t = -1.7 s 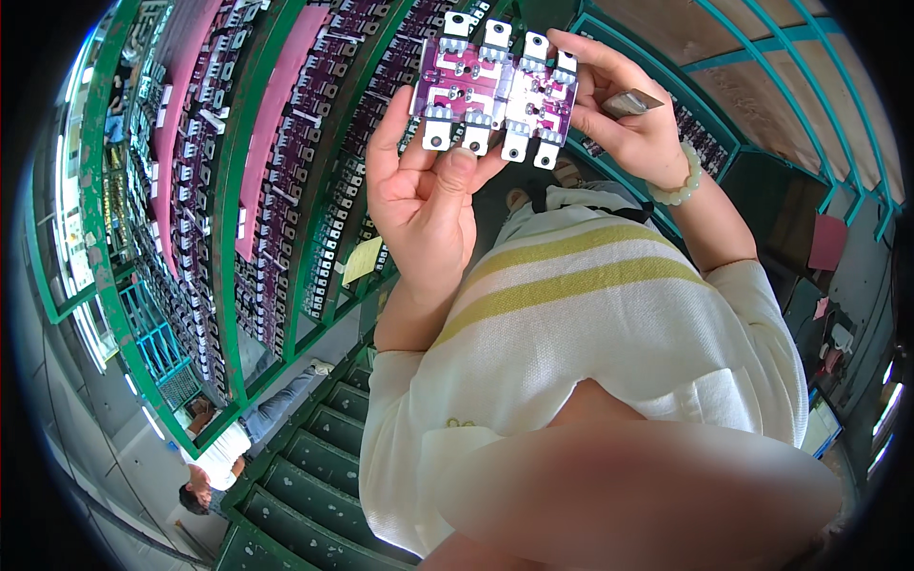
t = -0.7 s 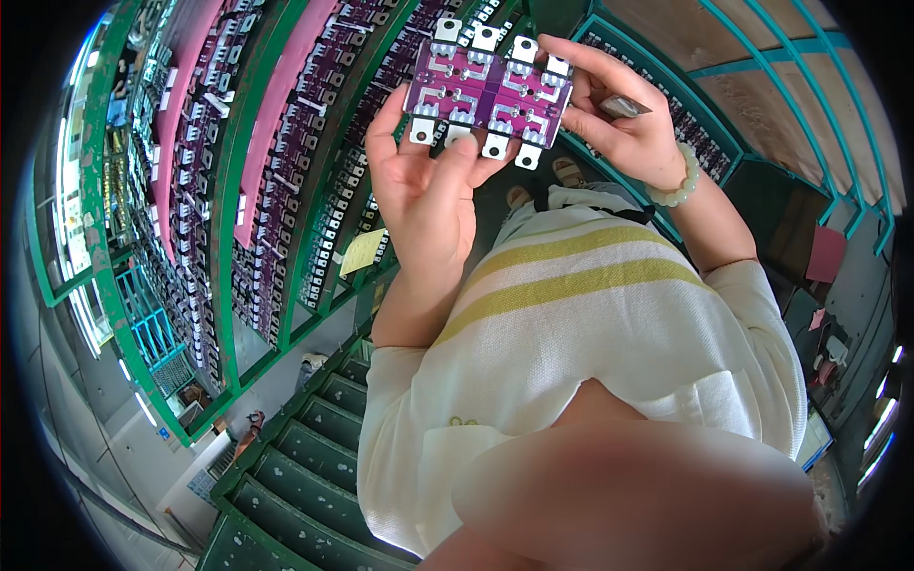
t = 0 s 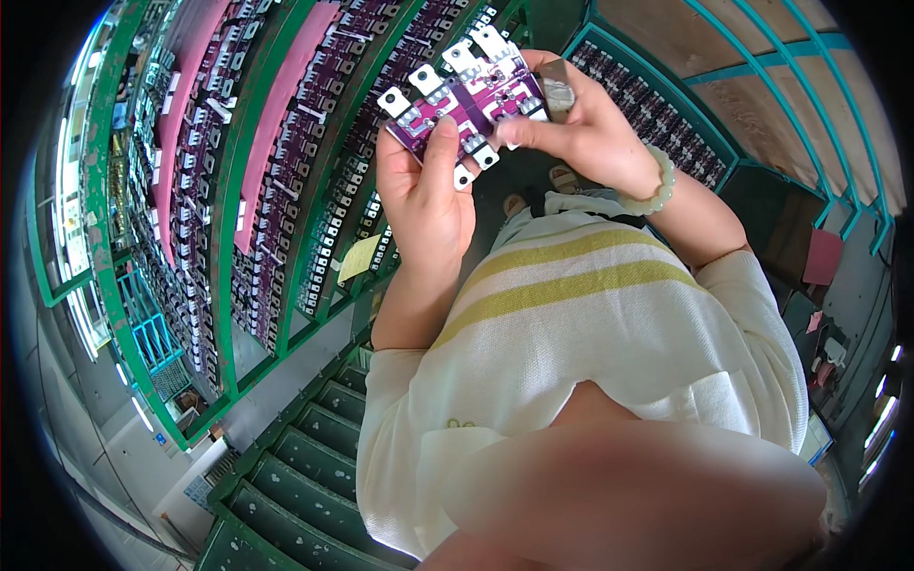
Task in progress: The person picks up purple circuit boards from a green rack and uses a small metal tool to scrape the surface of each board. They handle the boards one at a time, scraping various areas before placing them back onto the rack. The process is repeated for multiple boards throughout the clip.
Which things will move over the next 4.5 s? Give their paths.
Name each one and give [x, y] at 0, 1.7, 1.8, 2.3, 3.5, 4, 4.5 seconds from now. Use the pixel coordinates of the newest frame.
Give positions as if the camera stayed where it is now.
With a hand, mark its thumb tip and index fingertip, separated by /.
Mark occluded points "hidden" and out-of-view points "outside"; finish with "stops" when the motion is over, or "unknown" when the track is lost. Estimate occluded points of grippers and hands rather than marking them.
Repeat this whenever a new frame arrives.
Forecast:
purple circuit board with metal tabs: [466, 106] [487, 153] [491, 152] hidden [489, 156] [490, 156] [513, 167]
small metal scraper blade: [557, 94] [573, 67] [578, 71] [587, 73] [583, 76] [585, 74] [593, 80]
left hand: [442, 116]/[433, 95] [463, 163]/[425, 120] [462, 162]/[425, 120] unknown
right hand: [503, 131]/[497, 70] [564, 82]/[569, 63] [569, 82]/[573, 63] [577, 82]/[582, 65] [575, 82]/[579, 68] [575, 84]/[576, 67] [545, 114]/[544, 113]

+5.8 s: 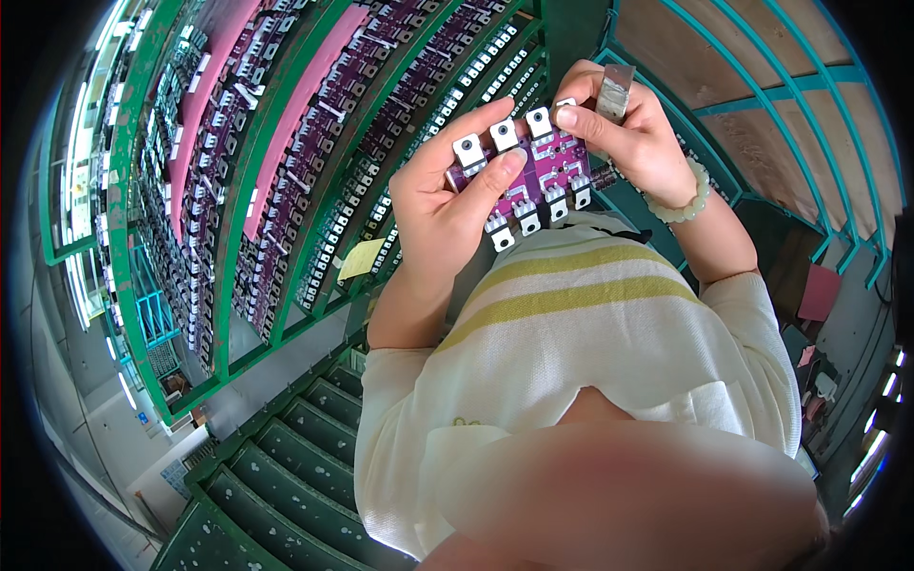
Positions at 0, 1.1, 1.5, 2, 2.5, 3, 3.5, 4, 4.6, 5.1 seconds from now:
purple circuit board with metal tabs: [523, 173] [500, 157] [499, 169] [495, 171] [494, 171] [493, 173] [491, 179] [489, 184] [479, 188] [463, 181]
small metal scraper blade: [614, 96] [570, 83] [565, 94] [564, 94] [561, 94] [559, 95] [553, 100] [548, 106] [536, 109] [574, 96]
left hand: [517, 158]/[503, 106] [500, 139]/[482, 91] [499, 155]/[482, 105] [493, 159]/[476, 107] [491, 158]/[475, 108] [492, 160]/[475, 110] [490, 166]/[471, 117] [487, 172]/[470, 120] [474, 176]/[455, 125] [451, 165]/[434, 118]
right hand: [563, 118]/[557, 114] [552, 93]/[551, 76] [544, 105]/[545, 86] [541, 104]/[544, 89] [538, 105]/[541, 89] [539, 105]/[542, 89] [543, 114]/[546, 97] [545, 119]/[544, 102] [524, 124]/[530, 109] [564, 97]/[528, 110]

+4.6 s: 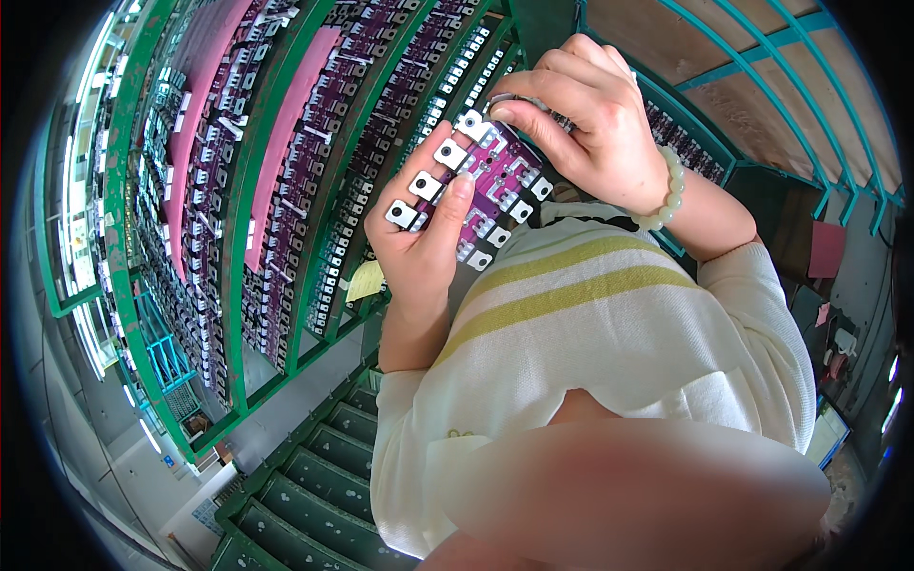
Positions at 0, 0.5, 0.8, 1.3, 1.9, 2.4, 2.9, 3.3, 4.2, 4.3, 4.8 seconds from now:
purple circuit board with metal tabs: [471, 188] [455, 183] [461, 180] [481, 161] [509, 147] [511, 152] [499, 158] [490, 156] [478, 186] stops
small metal scraper blade: [517, 101] [552, 83] [563, 125] [582, 106] [603, 81] [621, 102] [611, 128] [588, 95] [541, 99] [540, 98] [533, 94]
left hand: [465, 177]/[439, 129] [441, 168]/[418, 125] [447, 164]/[423, 122] [362, 176]/[439, 116] [418, 177]/[460, 131] [417, 204]/[464, 140] [404, 206]/[451, 151] [422, 171]/[446, 132] [435, 156]/[442, 125] stops
right hand: [507, 118]/[511, 101] [543, 85]/[510, 104] [527, 138]/[508, 147] [544, 99]/[524, 118] [566, 74]/[527, 85] [565, 106]/[525, 106] [550, 133]/[517, 125] [530, 107]/[503, 104] [546, 94]/[536, 74] stops

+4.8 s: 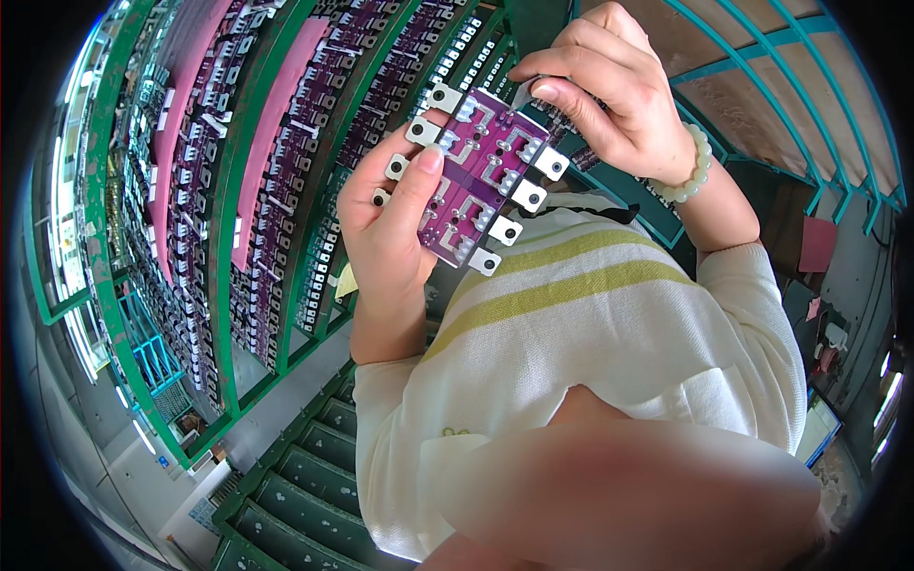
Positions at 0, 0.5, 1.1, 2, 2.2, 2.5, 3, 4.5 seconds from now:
purple circuit board with metal tabs: [471, 178] [478, 200] [483, 197] [474, 183] [473, 174] [480, 154] [482, 113] [547, 70]
small metal scraper blade: [534, 89] [546, 131] [546, 134] [600, 64] [585, 70] [573, 92] [593, 82] [625, 51]
left hand: [429, 151]/[437, 115] [447, 167]/[453, 133] [456, 181]/[456, 139] [446, 166]/[445, 126] [443, 146]/[444, 112] [423, 116]/[448, 92] [399, 139]/[440, 97] [508, 113]/[512, 65]
right hand: [543, 87]/[535, 68] [554, 125]/[553, 100] [558, 132]/[555, 107] [604, 82]/[568, 45] [570, 86]/[535, 91] [540, 108]/[539, 131] [565, 80]/[538, 90] [604, 48]/[596, 63]

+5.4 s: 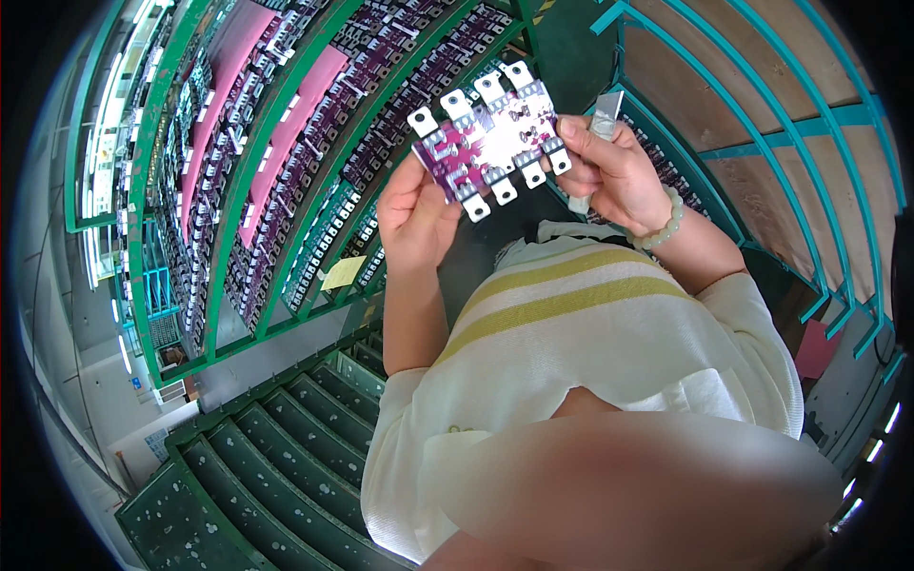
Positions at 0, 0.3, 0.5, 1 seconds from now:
purple circuit board with metal tabs: [488, 141] [477, 182] [477, 188] [472, 207]
small metal scraper blade: [601, 131] [599, 212] [611, 234] [613, 253]
left hand: [431, 176]/[442, 131] [385, 194]/[443, 121] [465, 208]/[438, 115] [472, 226]/[432, 126]
right hand: [566, 125]/[557, 147] [560, 184]/[535, 166] [565, 207]/[542, 191] [557, 229]/[541, 216]

